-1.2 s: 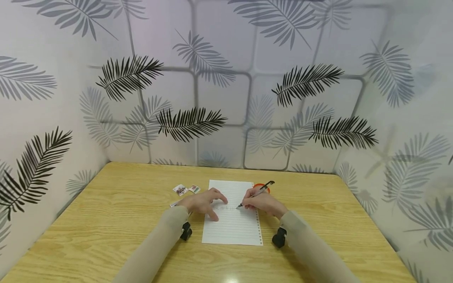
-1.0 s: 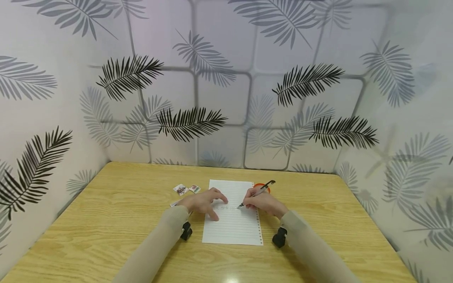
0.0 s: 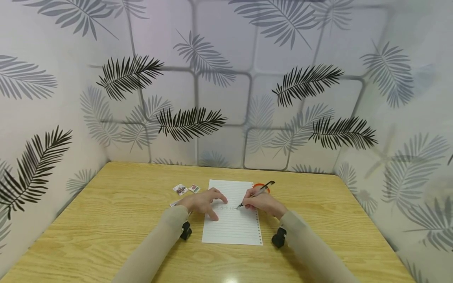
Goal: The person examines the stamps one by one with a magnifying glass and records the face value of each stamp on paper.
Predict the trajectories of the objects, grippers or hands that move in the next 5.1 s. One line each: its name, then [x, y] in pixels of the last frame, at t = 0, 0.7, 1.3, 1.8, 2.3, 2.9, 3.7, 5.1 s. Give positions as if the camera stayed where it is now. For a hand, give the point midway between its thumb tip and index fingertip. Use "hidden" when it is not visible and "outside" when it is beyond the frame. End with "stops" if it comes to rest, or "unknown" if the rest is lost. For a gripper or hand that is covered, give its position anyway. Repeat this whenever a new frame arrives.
black pen: [256, 193] [255, 195] [260, 191] [255, 198] [258, 202] [266, 201] [276, 200] [286, 205]
right hand: [243, 199] [243, 199] [243, 189] [247, 189] [248, 184] [256, 185] [266, 187] [277, 191]

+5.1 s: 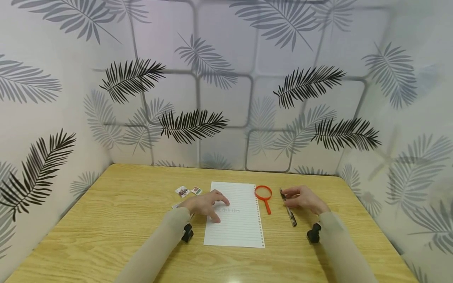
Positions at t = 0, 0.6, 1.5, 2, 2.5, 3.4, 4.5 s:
orange magnifying glass: [265, 197] [265, 197] [265, 197] [264, 197] [264, 197] [254, 190] [232, 190]
left hand: [226, 208] [226, 207] [225, 208] [224, 204] [225, 203] [214, 185] [191, 183]
right hand: [280, 193] [280, 193] [266, 196] [261, 200] [263, 200] [254, 195] [238, 193]

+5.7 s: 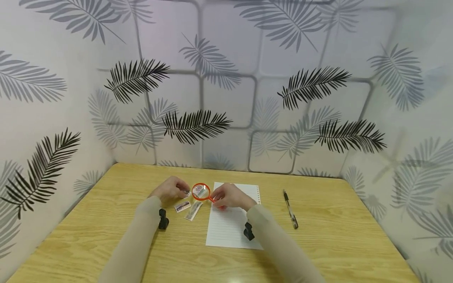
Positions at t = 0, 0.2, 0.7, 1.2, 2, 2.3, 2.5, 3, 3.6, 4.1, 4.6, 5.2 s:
orange magnifying glass: [206, 195] [204, 194] [199, 196] [198, 199] [202, 196] [210, 193] [216, 193] [234, 192] [256, 195] [270, 197] stops
left hand: [192, 190] [192, 189] [191, 189] [191, 188] [192, 189] [192, 189] [191, 187] [198, 182] [215, 185] [226, 193] [231, 201] [230, 208]
right hand: [214, 198] [212, 196] [209, 199] [210, 201] [212, 198] [219, 198] [223, 197] [235, 197] [252, 199] [264, 200] stops

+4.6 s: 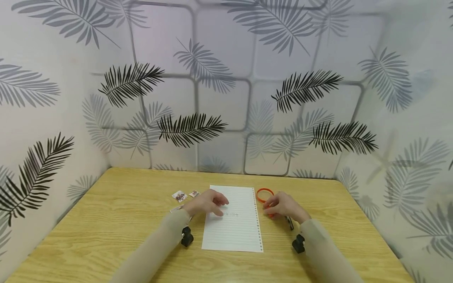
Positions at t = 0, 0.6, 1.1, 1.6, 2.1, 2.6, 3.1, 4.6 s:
black pen: [288, 219] [288, 219] [288, 219] [288, 219] [284, 210] [283, 217] [283, 216] [268, 209]
right hand: [262, 205] [262, 205] [263, 202] [274, 198] [275, 203] [277, 203] [277, 201] [266, 193]

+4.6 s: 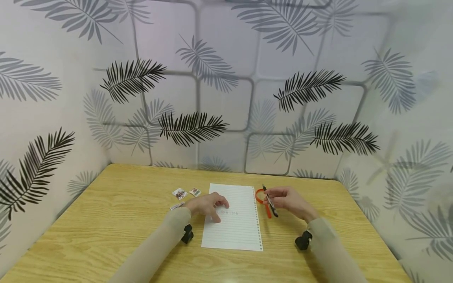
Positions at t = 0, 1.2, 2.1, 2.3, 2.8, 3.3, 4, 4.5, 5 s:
right hand: [266, 192] [249, 196] [248, 203] stops

